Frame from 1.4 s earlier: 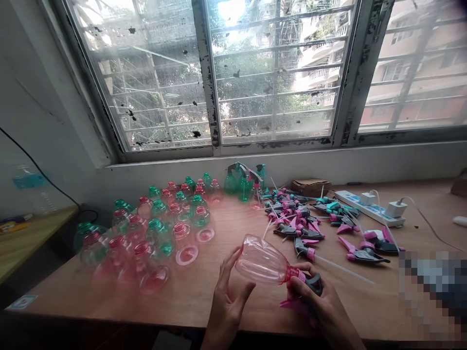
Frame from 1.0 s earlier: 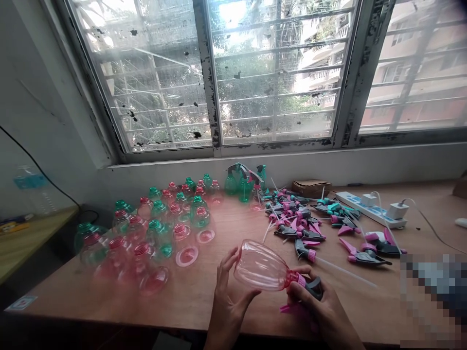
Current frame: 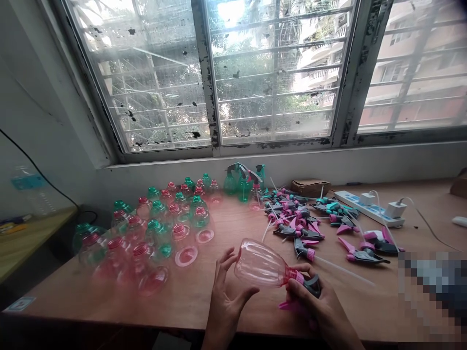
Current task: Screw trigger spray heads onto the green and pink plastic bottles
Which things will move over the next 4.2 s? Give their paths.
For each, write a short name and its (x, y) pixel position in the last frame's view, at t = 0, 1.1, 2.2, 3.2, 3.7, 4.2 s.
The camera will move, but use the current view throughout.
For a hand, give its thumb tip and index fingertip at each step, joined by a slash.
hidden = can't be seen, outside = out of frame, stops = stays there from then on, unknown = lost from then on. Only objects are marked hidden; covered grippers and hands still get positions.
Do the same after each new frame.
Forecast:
pink and grey trigger spray head: (309, 286) (309, 285) (306, 288) (307, 293) (306, 296) (303, 298)
left hand: (255, 282)/(240, 257) (254, 280)/(240, 252) (252, 280)/(238, 258) (245, 283)/(236, 268) (251, 290)/(236, 262) (256, 294)/(237, 258)
right hand: (290, 278)/(289, 275) (289, 278)/(287, 276) (289, 278)/(285, 283) (290, 280)/(286, 284) (293, 277)/(287, 302) (289, 279)/(288, 302)

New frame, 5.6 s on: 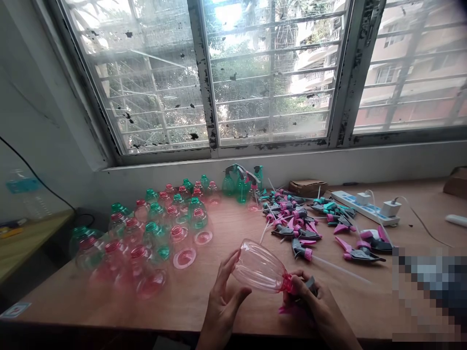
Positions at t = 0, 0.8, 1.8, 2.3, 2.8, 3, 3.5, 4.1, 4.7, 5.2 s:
clear pink plastic bottle: (260, 266) (234, 280) hidden hidden hidden (231, 192) stops
pink and grey trigger spray head: (306, 292) (282, 297) (240, 188) (233, 171) stops
clear pink plastic bottle: (213, 193) (213, 193) (213, 193) (213, 193) (222, 210) (229, 220) (251, 266) (258, 270) (261, 272) (273, 271)
pink and grey trigger spray head: (301, 251) (301, 251) (301, 251) (301, 251) (301, 251) (301, 251) (300, 247) (381, 261) (302, 300) (300, 295)
left hand: (247, 286)/(238, 256) (209, 279)/(210, 256) (251, 278)/(250, 262) (253, 280)/(255, 266) (249, 275)/(244, 257) (237, 267)/(222, 249) (256, 279)/(232, 249) (264, 283)/(242, 255) (254, 262)/(255, 246) (274, 279)/(256, 247)
right hand: (292, 277)/(287, 285) (271, 274)/(268, 287) unknown

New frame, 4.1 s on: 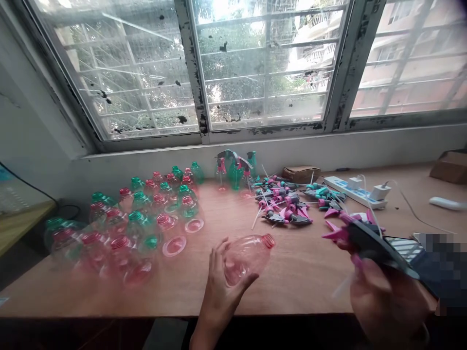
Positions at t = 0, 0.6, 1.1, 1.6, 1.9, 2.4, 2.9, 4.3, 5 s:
clear pink plastic bottle: (247, 258) (249, 260) (262, 259) (261, 257) (260, 256) (271, 267) (276, 270) (258, 254) (259, 259)
pink and grey trigger spray head: (369, 245) (289, 284) (288, 279) (291, 276) (288, 279) (372, 247) hidden (311, 260) (314, 262)
left hand: (253, 270)/(231, 243) (242, 250)/(244, 234) (263, 265)/(246, 235) (264, 270)/(248, 240) (259, 267)/(245, 240) (282, 288)/(262, 245) (286, 297)/(270, 251) (249, 269)/(237, 239) (249, 282)/(227, 245)
right hand: (356, 253)/(351, 238) (293, 276)/(276, 274) (291, 275)/(282, 282) (297, 268)/(284, 273) (294, 272)/(279, 274) (393, 251)/(365, 249) unknown

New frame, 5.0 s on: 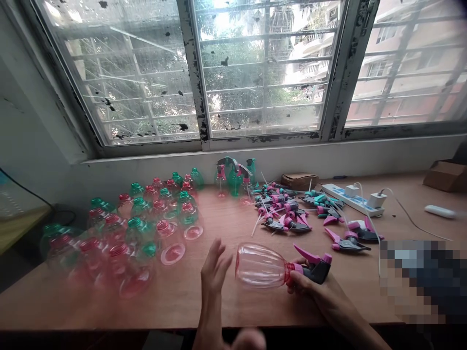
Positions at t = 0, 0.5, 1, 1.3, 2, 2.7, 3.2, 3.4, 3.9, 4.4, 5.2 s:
pink and grey trigger spray head: (314, 268) (317, 268) (319, 269) (316, 271) (317, 265) (317, 265) (316, 268) (320, 263) (310, 277) (313, 275) (319, 266)
right hand: (292, 267)/(290, 266) (293, 268)/(293, 266) (295, 268)/(292, 270) (290, 270)/(287, 271) (295, 265)/(294, 268) (294, 265)/(293, 266) (295, 266)/(293, 265) (296, 260)/(294, 267) (284, 275)/(286, 273) (288, 272)/(287, 268) (294, 265)/(292, 263)

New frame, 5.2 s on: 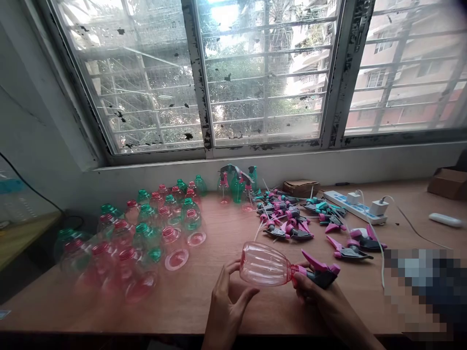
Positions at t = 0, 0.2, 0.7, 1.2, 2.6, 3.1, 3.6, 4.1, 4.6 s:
pink and grey trigger spray head: (320, 274) (312, 287) (316, 286) (319, 282) (316, 285) (330, 280) (331, 280) (327, 279) (323, 280)
right hand: (295, 273)/(293, 272) (288, 284)/(292, 282) (290, 281)/(292, 283) (294, 277)/(293, 281) (289, 282)/(292, 281) (300, 272)/(303, 289) (303, 271)/(299, 273) (299, 274)/(296, 278) (297, 275)/(294, 281)

